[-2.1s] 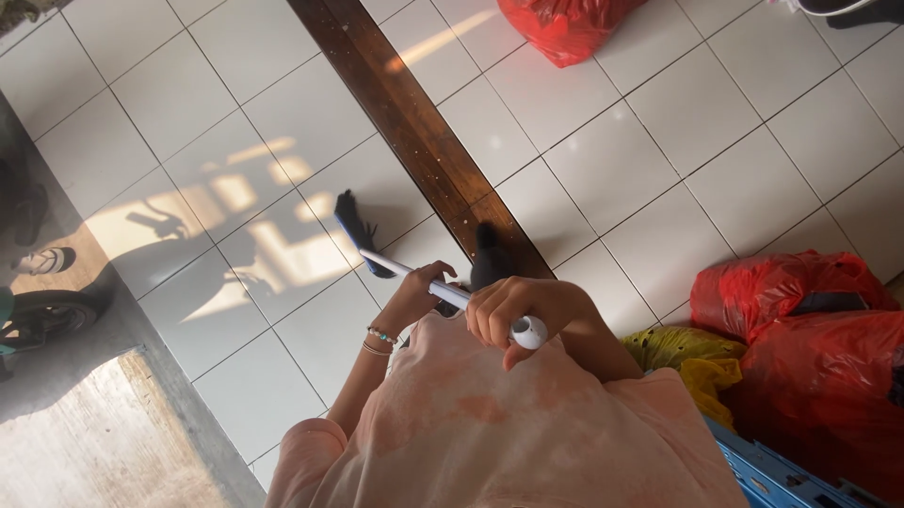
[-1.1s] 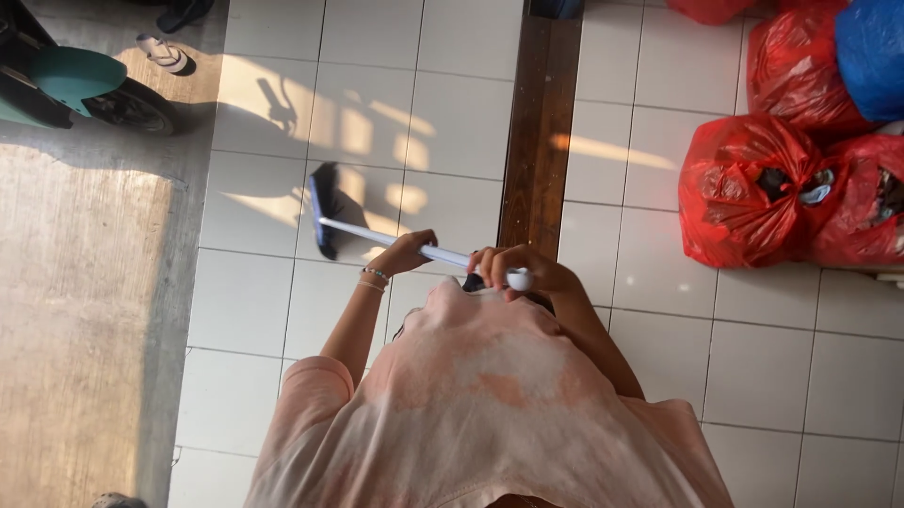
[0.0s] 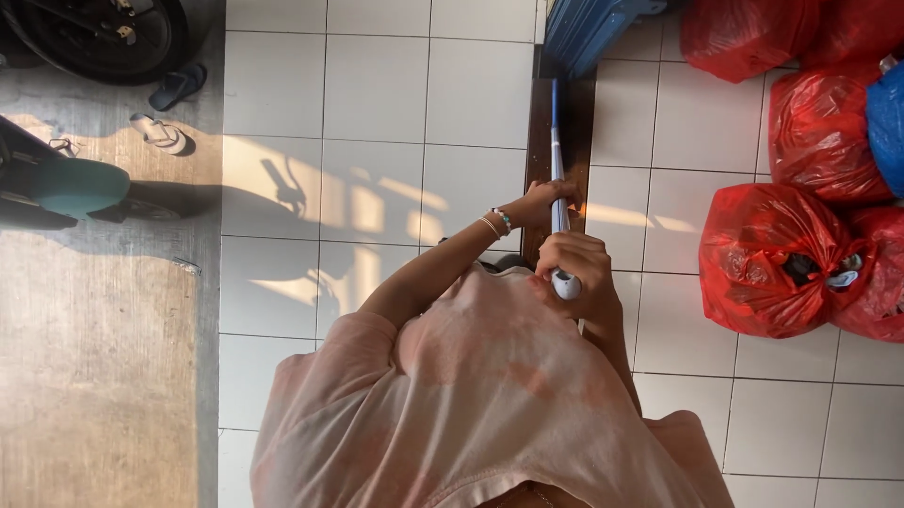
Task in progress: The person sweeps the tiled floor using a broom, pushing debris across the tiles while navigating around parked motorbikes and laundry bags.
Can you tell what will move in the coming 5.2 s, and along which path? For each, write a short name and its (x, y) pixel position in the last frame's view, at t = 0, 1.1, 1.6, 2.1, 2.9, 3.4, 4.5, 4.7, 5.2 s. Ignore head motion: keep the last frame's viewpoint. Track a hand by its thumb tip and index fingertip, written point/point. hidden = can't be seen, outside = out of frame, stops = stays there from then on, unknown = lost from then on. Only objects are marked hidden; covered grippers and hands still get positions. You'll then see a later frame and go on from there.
broom with pale handle and blue head: (558, 172) outside outside outside outside outside outside outside outside
left hand: (576, 219)/(576, 210) (340, 25)/(335, 11) (228, 42)/(224, 33) outside outside outside outside outside outside
right hand: (524, 277)/(547, 272) outside outside outside outside outside outside outside outside

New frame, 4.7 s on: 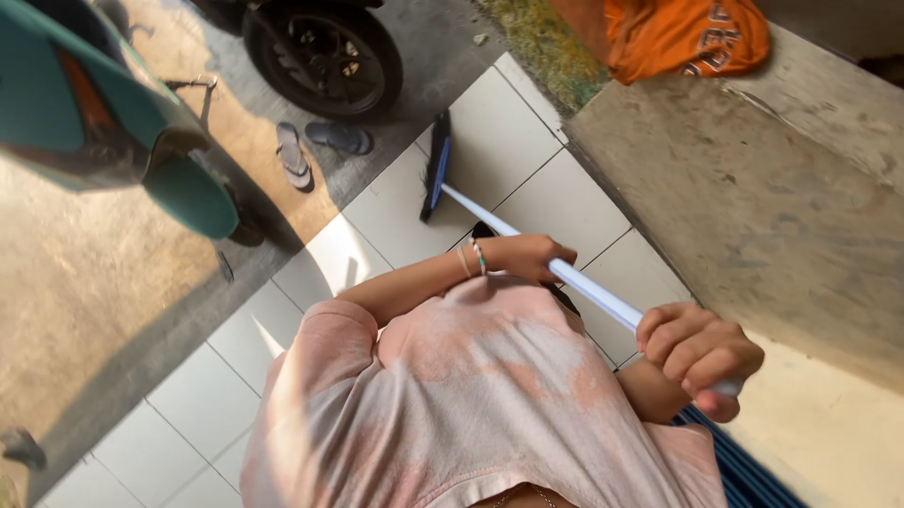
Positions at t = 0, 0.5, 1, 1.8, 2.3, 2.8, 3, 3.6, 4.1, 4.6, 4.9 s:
broom with pale handle and blue head: (506, 231) (424, 238) (369, 424) (216, 489) (116, 424) outside outside outside outside outside outside
left hand: (566, 286)/(567, 274) (485, 260)/(481, 252) (441, 367)/(433, 363) (270, 392)/(269, 399) (249, 356)/(223, 358) (177, 406)/(174, 406) (117, 392)/(93, 394) (96, 408)/(89, 406) (47, 445)/outside (90, 423)/(75, 430) (80, 432)/(63, 440)
right hand: (719, 413)/(704, 393) (545, 354)/(553, 357) (501, 471)/(502, 454) outside (218, 449)/(212, 438) outside outside (43, 480)/(37, 472) outside outside outside

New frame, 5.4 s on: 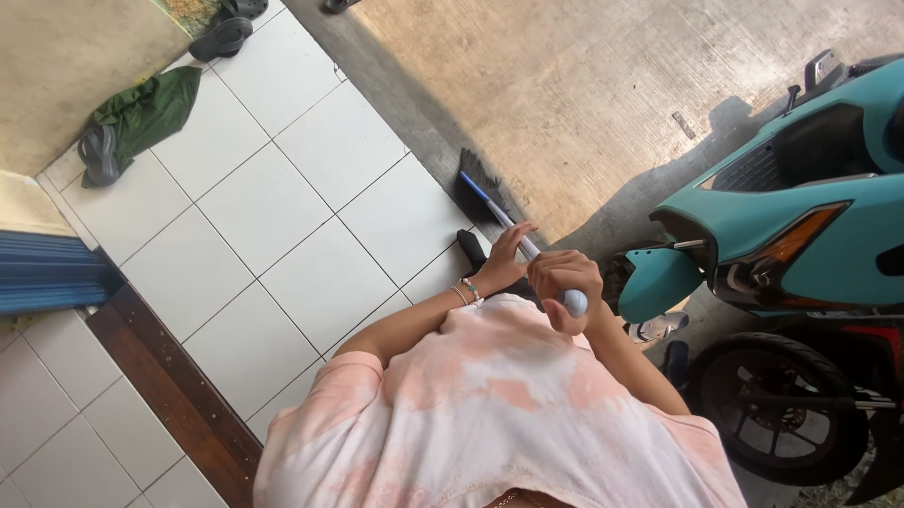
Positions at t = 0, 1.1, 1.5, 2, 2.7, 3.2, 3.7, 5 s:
broom with pale handle and blue head: (517, 236) (426, 260) (375, 304) (457, 239) (469, 226) (494, 211) (497, 231) (492, 279)
left hand: (537, 264)/(538, 229) (487, 273)/(477, 267) (426, 304)/(421, 296) (503, 262)/(512, 255) (523, 251)/(518, 242) (520, 247)/(524, 242) (528, 260)/(516, 261) (509, 297)/(508, 294)
right hand: (543, 297)/(554, 302) (643, 332)/(622, 332) (490, 303)/(496, 313) (574, 303)/(578, 313) (629, 298)/(608, 287) (632, 279)/(621, 282) (644, 383)/(629, 355) (548, 428)/(574, 410)

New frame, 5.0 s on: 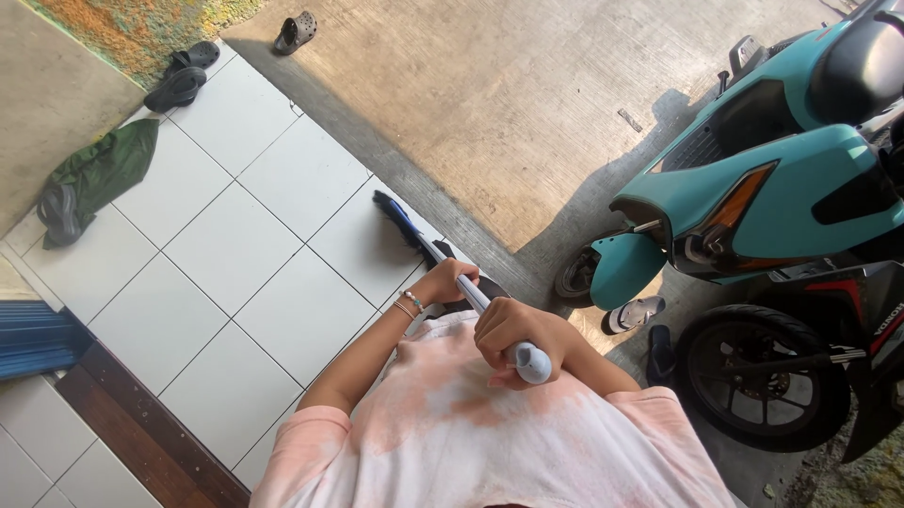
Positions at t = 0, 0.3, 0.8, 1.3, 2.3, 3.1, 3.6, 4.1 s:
broom with pale handle and blue head: (444, 262) (440, 263) (436, 264) (467, 263) (619, 354) (583, 389) (587, 374) (604, 364)
left hand: (472, 285)/(471, 283) (469, 285)/(466, 283) (463, 275)/(462, 276) (479, 265)/(478, 262) (607, 353)/(615, 348) (580, 372)/(583, 371) (591, 368)/(593, 363) (592, 355)/(596, 353)
right hand: (497, 384)/(520, 362) (487, 393)/(507, 373) (476, 401)/(492, 378) (516, 361)/(528, 357) (718, 471)/(741, 466) outside (773, 504)/(774, 500) outside

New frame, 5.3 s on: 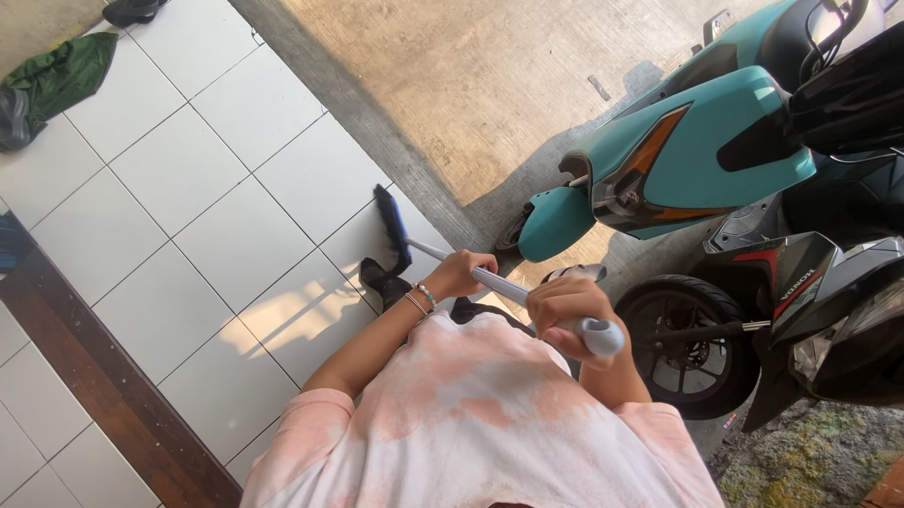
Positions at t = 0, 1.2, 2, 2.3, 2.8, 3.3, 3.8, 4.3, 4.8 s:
broom with pale handle and blue head: (446, 258) (457, 242) (372, 208) (366, 178) (350, 123) (293, 109) (203, 114) (215, 168) (290, 104)
left hand: (485, 276)/(489, 273) (486, 264)/(486, 262) (409, 229)/(415, 225) (417, 210)/(423, 204) (405, 178)/(414, 171) (359, 159)/(363, 152) (288, 156)/(287, 145) (280, 193)/(289, 186) (355, 142)/(366, 135)
right hand: (551, 338)/(556, 343) (499, 363)/(518, 357) (449, 252)/(465, 257) (455, 192)/(464, 214) (365, 144)/(384, 164) (231, 144)/(263, 137) (252, 88)/(277, 112) (248, 147)/(254, 157) (259, 118)/(269, 128)

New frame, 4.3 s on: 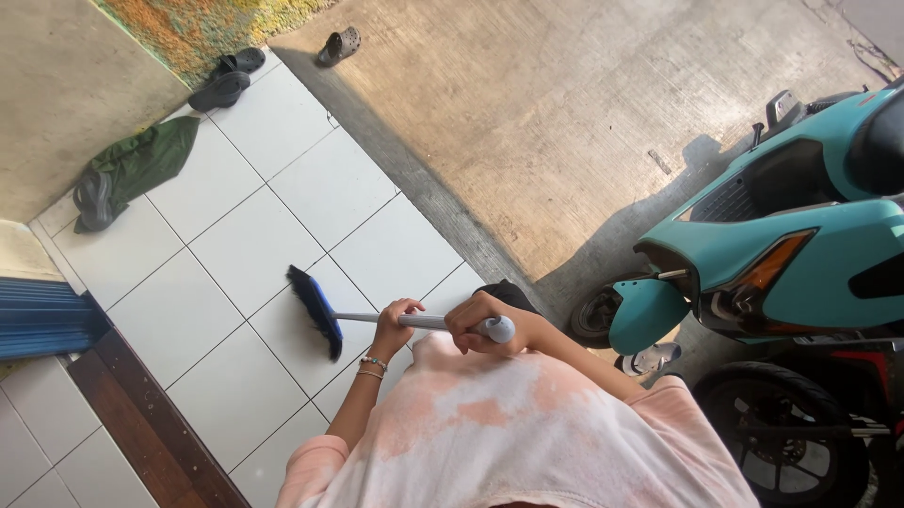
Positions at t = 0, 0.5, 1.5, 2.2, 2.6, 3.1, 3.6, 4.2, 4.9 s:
broom with pale handle and blue head: (381, 319) (468, 265) (383, 353) (460, 300) (467, 310) (477, 310) (482, 309) (346, 418) (409, 364)
left hand: (410, 314)/(420, 308) (495, 271)/(507, 265) (412, 342)/(420, 331) (483, 302)/(492, 299) (494, 313)/(498, 308) (502, 312)/(509, 309) (507, 316)/(502, 309) (395, 375)/(394, 372) (451, 356)/(467, 343)
right hand: (469, 343)/(473, 351) (507, 337)/(513, 342) (473, 409)/(478, 410) (518, 405)/(519, 408) (523, 470)/(514, 454) (511, 450)/(513, 446) (504, 478)/(496, 456) (544, 340)/(510, 339) (545, 433)/(528, 419)

